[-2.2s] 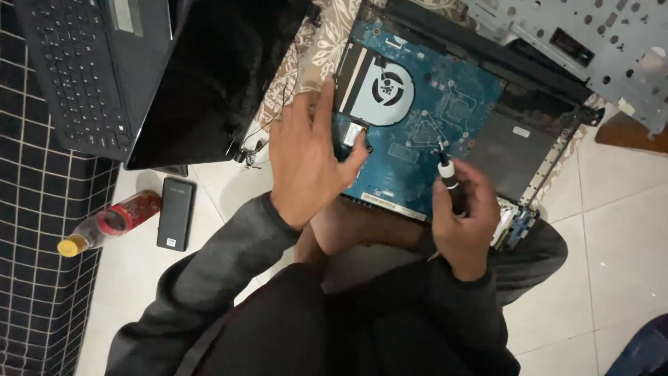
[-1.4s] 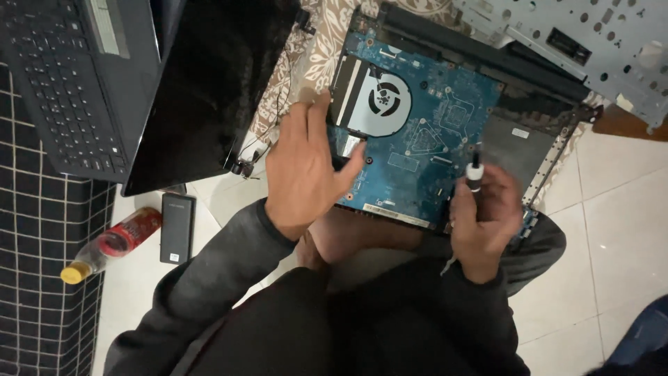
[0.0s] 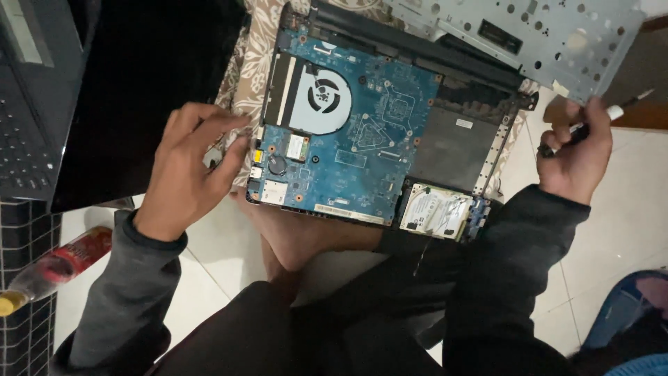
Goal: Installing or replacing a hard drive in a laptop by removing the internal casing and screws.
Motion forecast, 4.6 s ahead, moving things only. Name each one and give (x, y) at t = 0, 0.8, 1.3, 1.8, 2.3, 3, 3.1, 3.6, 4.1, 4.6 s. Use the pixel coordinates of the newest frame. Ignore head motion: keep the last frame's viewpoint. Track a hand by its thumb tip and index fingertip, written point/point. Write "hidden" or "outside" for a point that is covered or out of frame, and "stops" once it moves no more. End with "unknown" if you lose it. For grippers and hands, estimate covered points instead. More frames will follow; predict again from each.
black and white precision screwdriver: (611, 114) (535, 194) (530, 202) (529, 205) (530, 203) (530, 205) (531, 204) (531, 198) (540, 178) (532, 175)
perforated silver metal plate: (522, 19) (412, 120) (404, 118) (402, 117) (404, 113) (404, 114) (404, 113) (400, 121) stops
left hand: (242, 144)/(243, 121) (294, 193)/(279, 112) (290, 190)/(267, 109) (289, 185)/(263, 108) (287, 186)/(267, 109) (282, 191)/(264, 107) (272, 178)/(260, 105) (278, 152)/(269, 91) (283, 149)/(289, 99) (282, 141)/(294, 104)
right hand: (600, 105)/(588, 107) (517, 195)/(515, 194) (503, 197)/(505, 191) (493, 201)/(503, 188) (496, 197)/(507, 187) (497, 200)/(505, 187) (497, 199)/(508, 189) (495, 205)/(511, 185) (509, 186)/(526, 169) (500, 187)/(521, 173)

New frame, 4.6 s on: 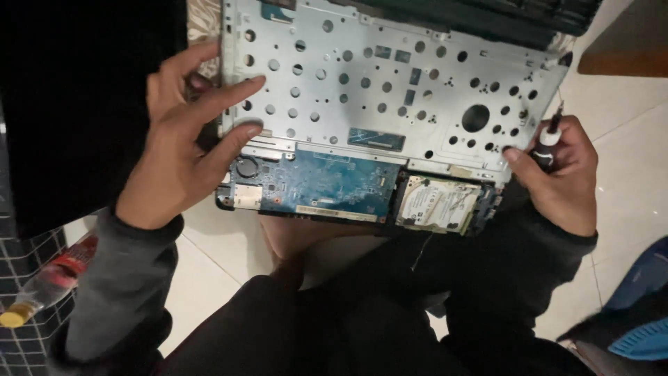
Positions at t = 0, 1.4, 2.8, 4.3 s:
left hand: (255, 132)/(261, 87) (270, 134)/(238, 57) (230, 138)/(216, 72) (236, 114)/(220, 67)
right hand: (512, 155)/(536, 138) (496, 155)/(529, 105) (517, 158)/(542, 121) (521, 159)/(548, 115)

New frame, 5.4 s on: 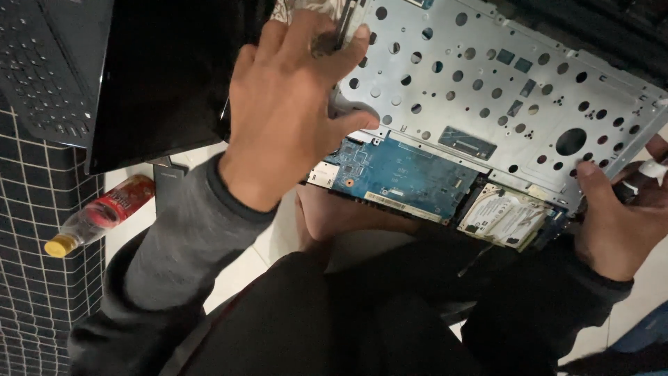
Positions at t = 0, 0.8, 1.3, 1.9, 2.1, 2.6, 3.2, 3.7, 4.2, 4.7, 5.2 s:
black and white precision screwdriver: (651, 171) (646, 171) (630, 176) (628, 169) (610, 165) (591, 154) (656, 190) (621, 197) (605, 211) (626, 207) outside
perforated silver metal plate: (496, 92) (491, 99) (491, 105) (477, 112) (480, 118) (495, 114) (457, 114) (471, 106) (461, 115) (483, 103) (529, 82)
left hand: (370, 119)/(362, 35) (408, 103)/(492, 69) (416, 78)/(508, 67) (445, 115)/(546, 97) (446, 124)/(546, 112) (521, 108)/(564, 85) (430, 159)/(503, 71) (367, 149)/(413, 51) (365, 156)/(406, 83) (373, 134)/(423, 53) (428, 24)/outside
right hand: (587, 173)/(650, 142) (577, 172)/outside (574, 182)/(642, 123) (563, 188)/(628, 116) (554, 176)/(611, 112) (555, 149)/(608, 106) (605, 179)/(632, 145) (608, 221)/(584, 162) (588, 230)/(566, 180) (609, 230)/(586, 160) (634, 194)/(643, 137)

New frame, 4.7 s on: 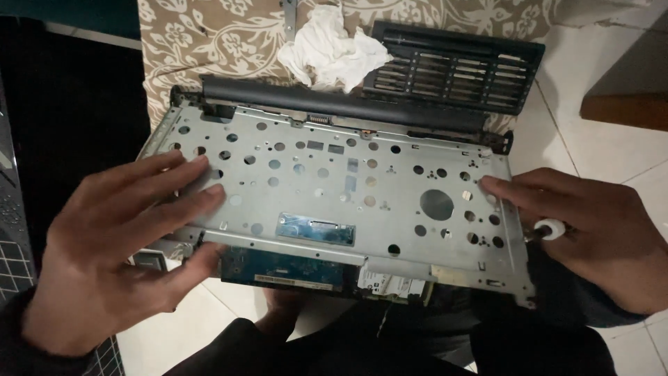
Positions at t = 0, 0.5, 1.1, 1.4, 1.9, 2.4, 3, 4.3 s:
black and white precision screwdriver: (549, 229) (589, 190) (605, 183) (574, 213) (552, 214) (565, 211) (582, 136) hidden
perforated silver metal plate: (329, 188) (341, 171) (347, 143) (335, 196) (327, 202) (329, 203) (338, 93) (380, 112)
left hand: (212, 263)/(214, 197) (193, 186)/(184, 138) (187, 140)/(179, 81) (182, 213)/(198, 172) (197, 234)/(225, 192) (172, 267)/(196, 210) (186, 129)/(176, 93) (200, 132)/(196, 121)
right hand: (549, 254)/(487, 190) (550, 215)/(519, 161) (547, 172)/(540, 155) (539, 212)/(506, 183) (514, 223)/(484, 190) (523, 214)/(496, 192) (523, 135)/(541, 127) (537, 123)/(537, 110)

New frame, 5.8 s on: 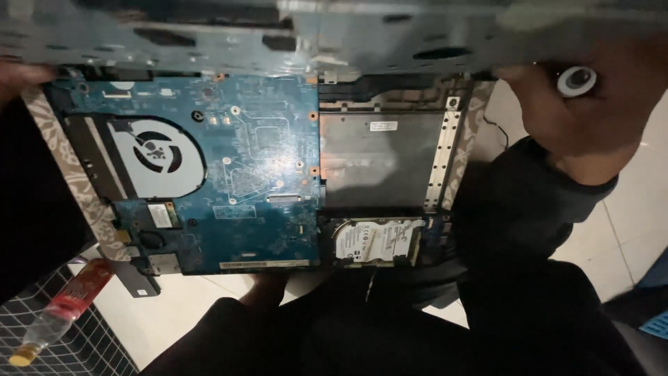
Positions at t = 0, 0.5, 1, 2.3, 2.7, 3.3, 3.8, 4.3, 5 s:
black and white precision screwdriver: (576, 81) (556, 158) (592, 168) (564, 88) (483, 125) (465, 136) (474, 135) (481, 140) (484, 150)
perforated silver metal plate: (282, 31) (278, 158) (281, 158) (277, 143) (231, 149) (214, 148) (211, 147) (224, 145) (236, 144)
right hand: (489, 60)/(531, 52) (556, 173)/(518, 116) (542, 185)/(505, 138) (519, 94)/(519, 88) (458, 105)/(448, 118) (423, 120)/(425, 82) (430, 109)/(438, 83) (439, 113)/(448, 91) (442, 119)/(452, 92)

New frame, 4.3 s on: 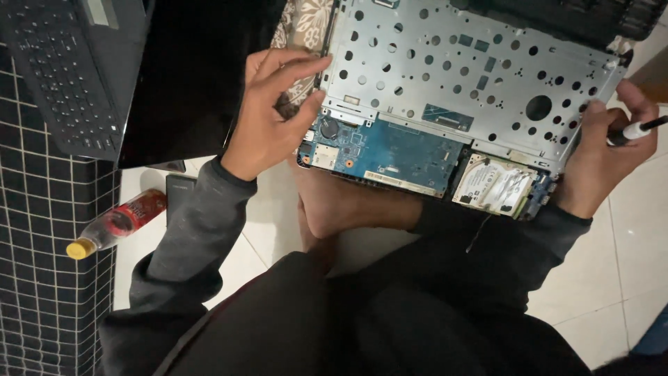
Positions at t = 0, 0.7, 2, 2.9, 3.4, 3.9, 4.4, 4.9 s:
black and white precision screwdriver: (633, 132) (639, 136) (615, 179) (606, 185) (610, 188) (609, 186) (610, 181) (618, 191)
left hand: (318, 101)/(330, 64) (356, 140)/(355, 110) (371, 140)/(399, 110) (397, 158)/(481, 147) (401, 155)/(481, 149) (407, 159)/(480, 138) (403, 155)/(483, 141) (409, 149)/(488, 137)
right hand: (597, 110)/(619, 92) (604, 113)/(630, 90) (542, 170)/(596, 132) (545, 186)/(591, 144) (559, 177)/(585, 147) (574, 173)/(572, 156) (568, 171)/(571, 166) (570, 173)/(592, 159)

